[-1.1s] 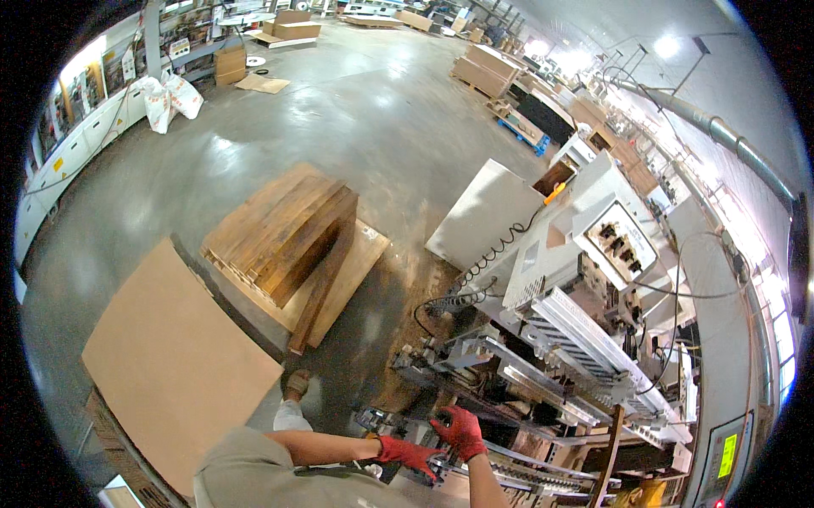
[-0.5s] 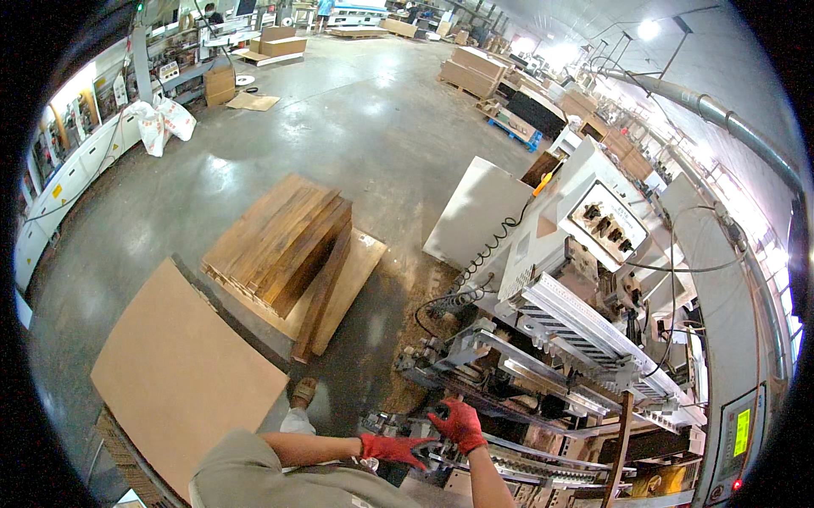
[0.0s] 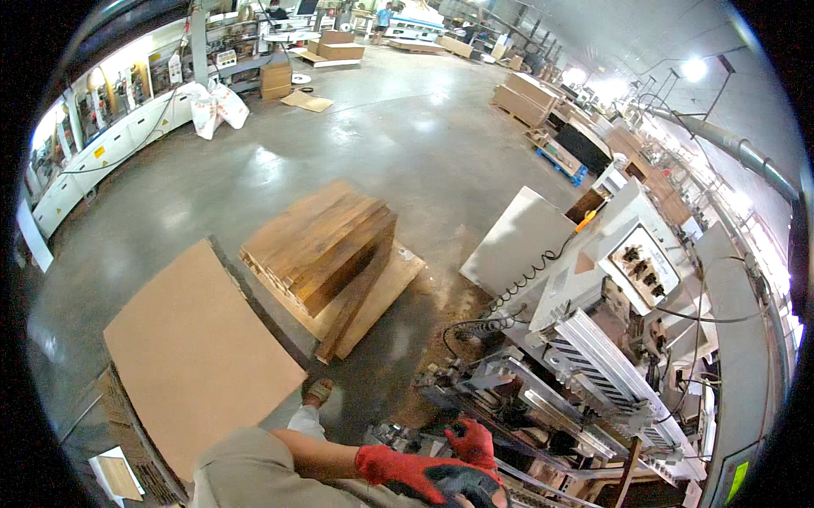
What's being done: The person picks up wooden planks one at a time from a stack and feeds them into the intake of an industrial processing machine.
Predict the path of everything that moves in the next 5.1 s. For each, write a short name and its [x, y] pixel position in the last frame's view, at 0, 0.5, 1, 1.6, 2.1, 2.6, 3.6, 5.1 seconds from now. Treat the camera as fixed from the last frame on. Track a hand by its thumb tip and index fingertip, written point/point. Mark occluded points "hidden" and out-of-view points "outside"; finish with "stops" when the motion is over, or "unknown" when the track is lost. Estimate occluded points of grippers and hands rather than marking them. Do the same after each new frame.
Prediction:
long brown wooden plank: [357, 293] [357, 293] [357, 293] [357, 293] [352, 299] [371, 280] [486, 423] [544, 490]
left hand: [446, 505]/[491, 479] [404, 423]/[407, 393] [417, 439]/[484, 414] [339, 361]/[318, 342] [332, 353]/[318, 341] [321, 352]/[315, 344] [471, 442]/[481, 428] [554, 446]/[560, 434]
right hand: [444, 433]/[460, 421] [451, 434]/[465, 423] [460, 444]/[468, 435] [467, 463]/[474, 457] [466, 470]/[476, 466] [454, 461]/[462, 447] outside outside

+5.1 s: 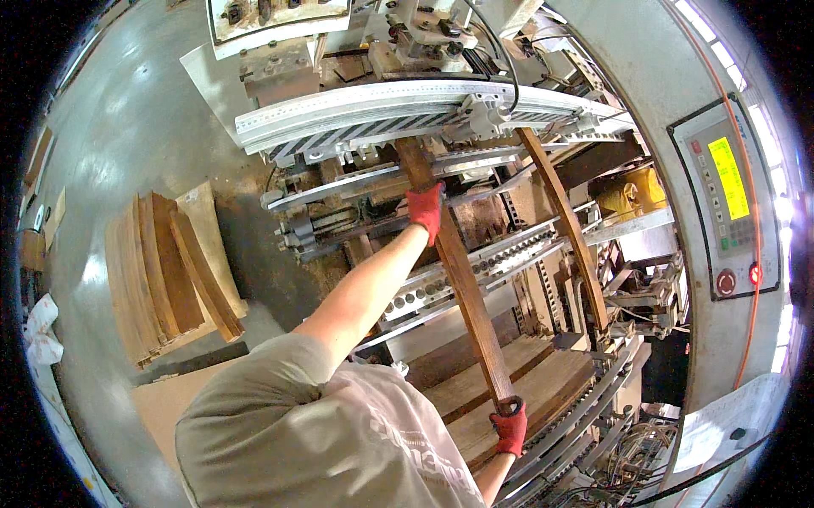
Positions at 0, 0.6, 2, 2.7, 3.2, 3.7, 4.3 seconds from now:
long brown wooden plank: [458, 267] [461, 276] [468, 314] [453, 269] [451, 276] [448, 284] [445, 290]
left hand: [439, 202]/[432, 187] [446, 199]/[425, 187] [442, 216]/[439, 206] [416, 177]/[420, 160] [421, 193]/[422, 179] [418, 201]/[419, 186] [418, 194]/[429, 181]
right hand: [495, 413]/[510, 402] [499, 410]/[510, 402] [497, 405]/[504, 402] [497, 384]/[513, 379] [490, 383]/[511, 380] [487, 389]/[506, 384] [485, 396]/[505, 390]

